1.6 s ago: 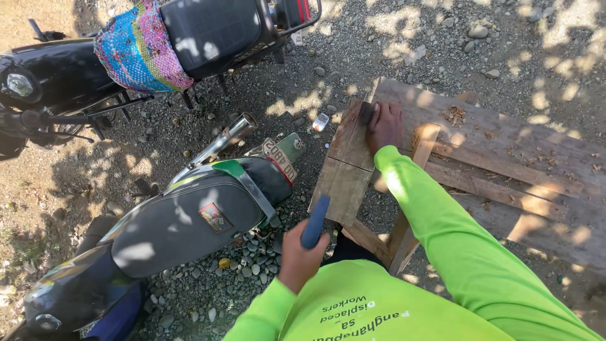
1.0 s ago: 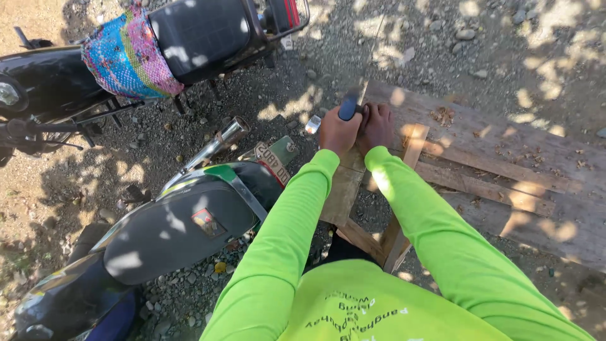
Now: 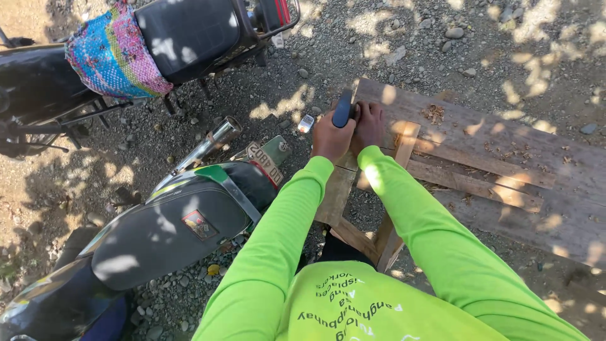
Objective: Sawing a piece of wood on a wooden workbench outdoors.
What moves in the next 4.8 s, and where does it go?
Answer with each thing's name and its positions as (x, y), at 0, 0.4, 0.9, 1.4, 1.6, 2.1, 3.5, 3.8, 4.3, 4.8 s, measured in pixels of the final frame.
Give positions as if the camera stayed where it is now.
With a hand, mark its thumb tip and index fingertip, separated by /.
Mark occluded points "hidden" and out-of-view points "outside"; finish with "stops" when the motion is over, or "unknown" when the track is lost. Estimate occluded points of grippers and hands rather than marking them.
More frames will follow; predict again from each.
hand saw with blue handle: (349, 88) (343, 99) (305, 222) (342, 107) (325, 153) (336, 130) (334, 130) (307, 215) (341, 95) (335, 119)
left hand: (352, 119)/(345, 119) (347, 132)/(340, 132) (302, 279)/(297, 277) (343, 145)/(336, 145) (325, 202)/(317, 203) (336, 175)/(329, 180) (333, 175)/(325, 177) (305, 267)/(301, 262) (340, 133)/(333, 134) (338, 155)/(329, 160)

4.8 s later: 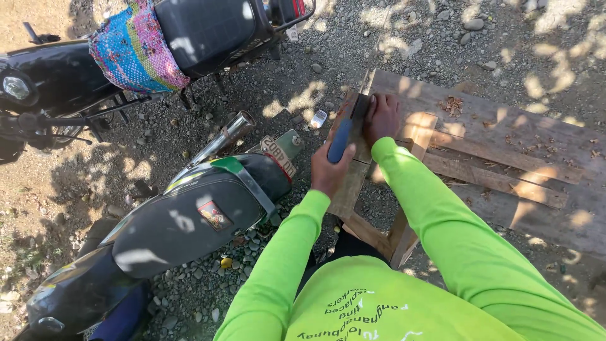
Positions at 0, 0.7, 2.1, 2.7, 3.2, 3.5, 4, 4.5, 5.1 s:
hand saw with blue handle: (351, 110) (366, 76) (351, 120) (363, 80) (336, 161) (336, 164) (361, 86) (351, 91) (332, 181)
left hand: (353, 146)/(344, 152) (366, 107)/(356, 111) (347, 159)/(341, 163) (360, 109)/(351, 113) (334, 206)/(325, 207) (334, 208)/(326, 209) (363, 120)/(355, 121) (355, 127)/(348, 130) (332, 232)/(322, 236)

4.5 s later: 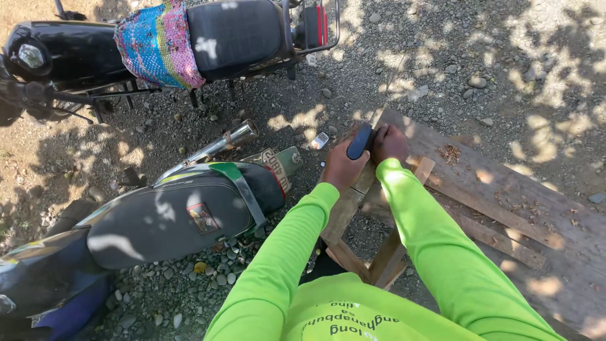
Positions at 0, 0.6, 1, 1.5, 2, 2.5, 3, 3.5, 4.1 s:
hand saw with blue handle: (370, 119) (338, 200) (373, 128) (370, 125) (364, 126) (362, 122) (360, 125) (318, 226) (364, 118)
left hand: (368, 153)/(360, 154) (329, 249)/(319, 251) (365, 163)/(356, 164) (363, 162)/(356, 162) (357, 162)/(351, 162) (359, 166)/(351, 167) (358, 165)/(348, 169) (314, 274)/(304, 278) (362, 153)/(356, 153)

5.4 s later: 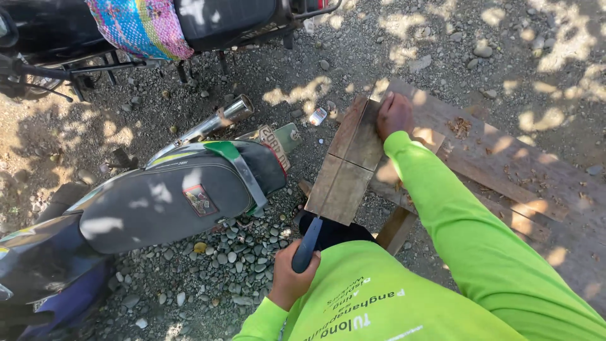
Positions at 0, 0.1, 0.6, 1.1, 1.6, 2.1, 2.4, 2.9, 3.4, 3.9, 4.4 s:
hand saw with blue handle: (325, 203) (331, 189) (372, 96) (341, 169) (368, 112) (353, 145) (371, 107) (330, 199) (369, 115) (354, 137) (365, 116)
left hand: (319, 252)/(310, 256) (324, 238)/(315, 242) (367, 139)/(357, 142) (333, 218)/(323, 222) (362, 159)/(353, 160) (347, 186)/(339, 188) (366, 149)/(358, 149) (323, 249)/(313, 254) (359, 153)/(351, 152) (349, 183)/(339, 185) (357, 159)/(348, 162)

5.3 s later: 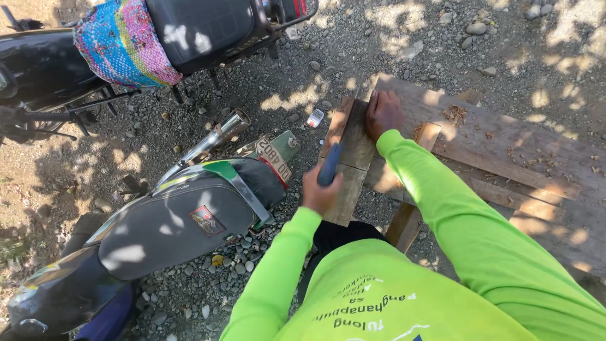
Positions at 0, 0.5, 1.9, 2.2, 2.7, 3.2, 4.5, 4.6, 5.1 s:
hand saw with blue handle: (342, 134) (351, 105) (313, 104) (310, 108) (313, 115) (312, 155) (324, 190) (325, 190) (314, 214)
left hand: (341, 174)/(332, 179) (350, 147)/(343, 143) (324, 150)/(311, 146) (326, 157)/(314, 153) (330, 157)/(322, 148) (315, 206)/(304, 204) (326, 248)/(318, 247) (328, 246)/(318, 247) (316, 275)/(307, 277)
right hand: (374, 92)/(377, 101) (376, 89)/(380, 99) (383, 95)/(397, 92) (384, 97)/(396, 93) (384, 98)/(393, 93) (385, 100)/(388, 94) (384, 99)/(385, 97) (379, 98)/(384, 96) (379, 98)/(379, 93)

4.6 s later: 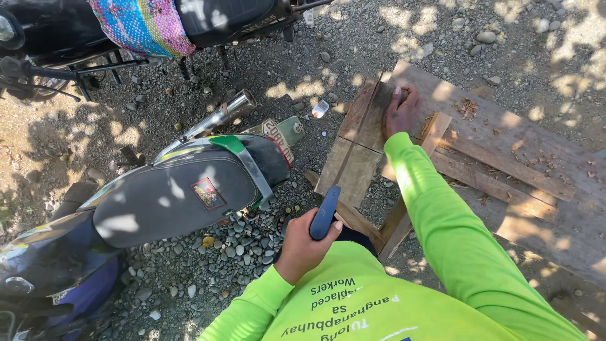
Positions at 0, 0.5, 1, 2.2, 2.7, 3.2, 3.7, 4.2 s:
hand saw with blue handle: (343, 170) (330, 192) (377, 99) (352, 144) (373, 104) (382, 88) (339, 186) (365, 119)
left hand: (341, 224)/(331, 225) (327, 250)/(317, 252) (371, 143)/(362, 146) (347, 195)/(336, 197) (369, 151)/(359, 157) (376, 134)/(369, 110) (328, 243)/(323, 212) (354, 158)/(349, 139)

